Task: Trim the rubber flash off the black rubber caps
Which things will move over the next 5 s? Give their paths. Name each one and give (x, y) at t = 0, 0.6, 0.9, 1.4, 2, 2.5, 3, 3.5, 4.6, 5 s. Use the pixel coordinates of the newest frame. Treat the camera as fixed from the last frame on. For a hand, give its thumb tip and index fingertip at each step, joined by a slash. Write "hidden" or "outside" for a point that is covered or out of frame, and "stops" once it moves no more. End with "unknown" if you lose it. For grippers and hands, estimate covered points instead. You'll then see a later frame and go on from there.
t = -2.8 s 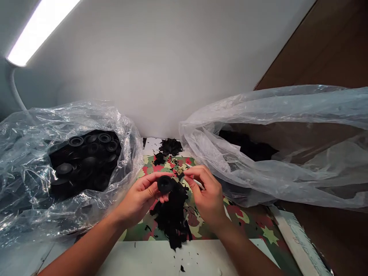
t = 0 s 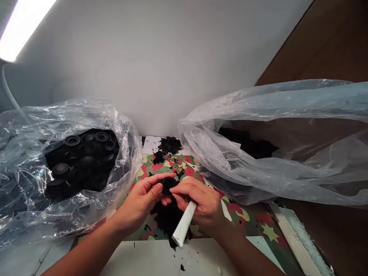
white stick-shaped trimming tool: (185, 221) (186, 190) (213, 188) (181, 220) (195, 189) (189, 190) (208, 169) (202, 182) (190, 176) (199, 175)
black rubber cap: (169, 186) (167, 183) (166, 184) (169, 185) (169, 185) (169, 183) (161, 182) (163, 185) (158, 180) (103, 156)
left hand: (165, 184)/(173, 177) (166, 184)/(171, 173) (163, 185)/(169, 173) (167, 186)/(171, 175) (168, 186)/(174, 175) (172, 187)/(173, 176) (157, 176)/(168, 171) (160, 179)/(171, 173) (160, 187)/(163, 164) (98, 150)/(109, 148)
right hand: (178, 191)/(170, 195) (189, 179)/(186, 185) (194, 175)/(193, 183) (177, 192)/(169, 195) (179, 184)/(175, 189) (174, 189)/(173, 196) (196, 168)/(192, 173) (188, 175)/(187, 187) (179, 176)/(172, 177) (187, 172)/(181, 176)

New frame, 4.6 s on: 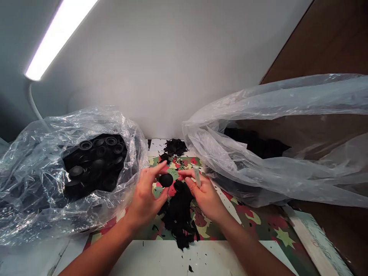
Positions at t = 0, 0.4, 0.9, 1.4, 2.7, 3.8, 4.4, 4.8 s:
white stick-shaped trimming tool: (197, 177) (206, 176) (201, 176) (196, 173) (213, 208) (211, 200) (180, 210) (180, 219)
black rubber cap: (166, 180) (115, 158) (141, 189) hidden hidden hidden hidden hidden
black rubber cap: hidden hidden hidden hidden (176, 181) (173, 183) (173, 189) (169, 187)
left hand: (168, 187)/(170, 165) (111, 153)/(120, 151) (136, 188)/(138, 183) (83, 146)/(91, 144) (181, 179)/(176, 178) (177, 185)/(173, 179) (177, 198)/(182, 184) (177, 184)/(175, 189)
right hand: (186, 177)/(179, 178) (193, 173)/(188, 176) (190, 175)/(185, 176) (190, 175)/(188, 179) (188, 187)/(189, 192) (194, 180)/(183, 173) (178, 190)/(186, 202) (177, 190)/(182, 202)

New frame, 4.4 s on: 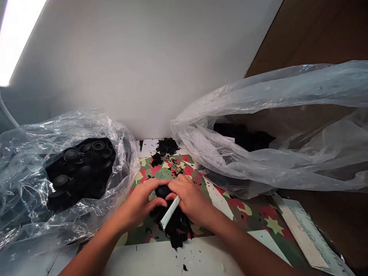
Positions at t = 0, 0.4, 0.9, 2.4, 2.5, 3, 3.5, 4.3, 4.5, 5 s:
white stick-shaped trimming tool: (171, 212) (170, 221) (172, 209) (189, 188) (188, 193) (172, 214) (171, 215) (177, 206) (173, 209) (180, 190)
black rubber cap: (163, 192) (159, 190) (154, 180) (166, 192) (166, 188) (160, 187) (158, 187) (155, 186) (157, 188) (153, 186)
left hand: (166, 200)/(171, 186) (165, 186)/(165, 191) (149, 178)/(159, 175) (167, 198)/(169, 184) (167, 195)/(168, 181) (162, 186)/(163, 179) (167, 191)/(165, 186) (162, 184)/(157, 184) (165, 188)/(160, 186) (160, 186)/(159, 183)
right hand: (168, 192)/(176, 203) (167, 192)/(172, 204) (161, 192)/(162, 203) (166, 184)/(168, 190) (170, 178)/(168, 186) (161, 191)/(165, 192) (168, 187)/(174, 201) (171, 183)/(164, 183) (169, 186)/(162, 186) (172, 179)/(170, 184)

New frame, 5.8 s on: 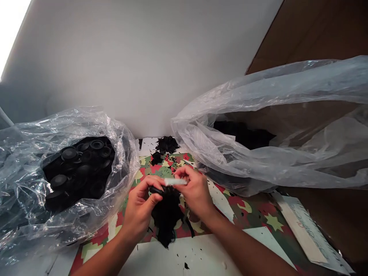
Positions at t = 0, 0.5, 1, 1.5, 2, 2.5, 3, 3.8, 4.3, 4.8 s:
white stick-shaped trimming tool: (175, 182) (181, 187) (187, 187) (174, 190) (184, 186) (188, 180) (194, 179) (199, 170) (191, 178) (192, 173)
black rubber cap: (156, 192) (155, 183) (162, 187) (151, 177) (154, 182) (163, 187) (164, 189) (162, 191) (101, 164) (104, 154)
left hand: (164, 190)/(160, 192) (152, 179)/(157, 178) (167, 193)/(166, 182) (148, 176)/(151, 169) (149, 178)/(157, 172) (167, 194)/(164, 180) (166, 194)/(163, 183) (157, 184)/(166, 184) (102, 163)/(108, 156) unknown
right hand: (175, 179)/(175, 181) (168, 182)/(169, 191) (165, 186)/(171, 193) (171, 186)/(180, 195) (175, 176)/(180, 180) (167, 186)/(171, 194) (169, 185)/(174, 197) (180, 169)/(189, 192) (177, 174)/(175, 177) (181, 171)/(177, 174)

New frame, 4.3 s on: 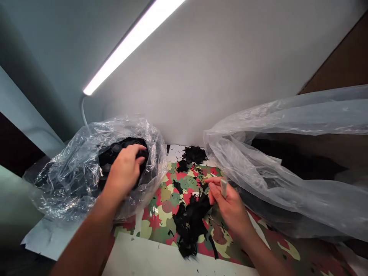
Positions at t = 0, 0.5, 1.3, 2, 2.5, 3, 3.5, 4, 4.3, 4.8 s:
white stick-shaped trimming tool: (224, 189) (224, 184) (233, 177) (229, 227) (216, 228) (233, 198) (199, 205) (191, 219) (186, 236) (205, 204)
black rubber cap: (142, 156) (145, 148) stops
black rubber cap: hidden hidden (192, 189) (186, 191) (186, 196) (190, 186) (189, 193) (191, 195) (187, 193) (190, 186)
right hand: (209, 180)/(204, 183) (212, 179)/(207, 181) (217, 175)/(206, 184) (202, 197)/(201, 205) (202, 192)/(195, 195) (213, 184)/(206, 185) (199, 191)/(194, 194) (200, 195)/(195, 200) (196, 206)/(190, 212) (201, 191)/(197, 196)

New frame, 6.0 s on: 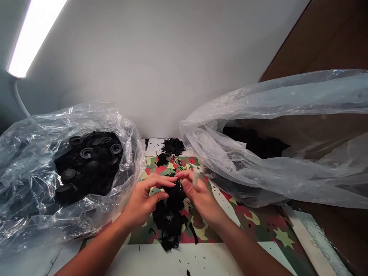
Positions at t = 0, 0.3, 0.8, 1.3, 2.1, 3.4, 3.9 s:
white stick-shaped trimming tool: (196, 179) (172, 211) (176, 201) (167, 207) (174, 199) (218, 167) (215, 170)
black rubber cap: (172, 189) (170, 191) (169, 187) (170, 189) (160, 180) (188, 170) (184, 175)
left hand: (168, 194)/(173, 188) (172, 192)/(172, 179) (170, 192)/(173, 184) (166, 189)/(177, 187) (159, 179)/(161, 174) (164, 197)/(187, 192) (174, 203)/(173, 169)
right hand: (180, 180)/(178, 185) (180, 190)/(174, 190) (175, 190)/(170, 184) (175, 187)/(175, 195) (174, 185)/(171, 191) (194, 167)/(198, 182) (190, 173)/(196, 188)

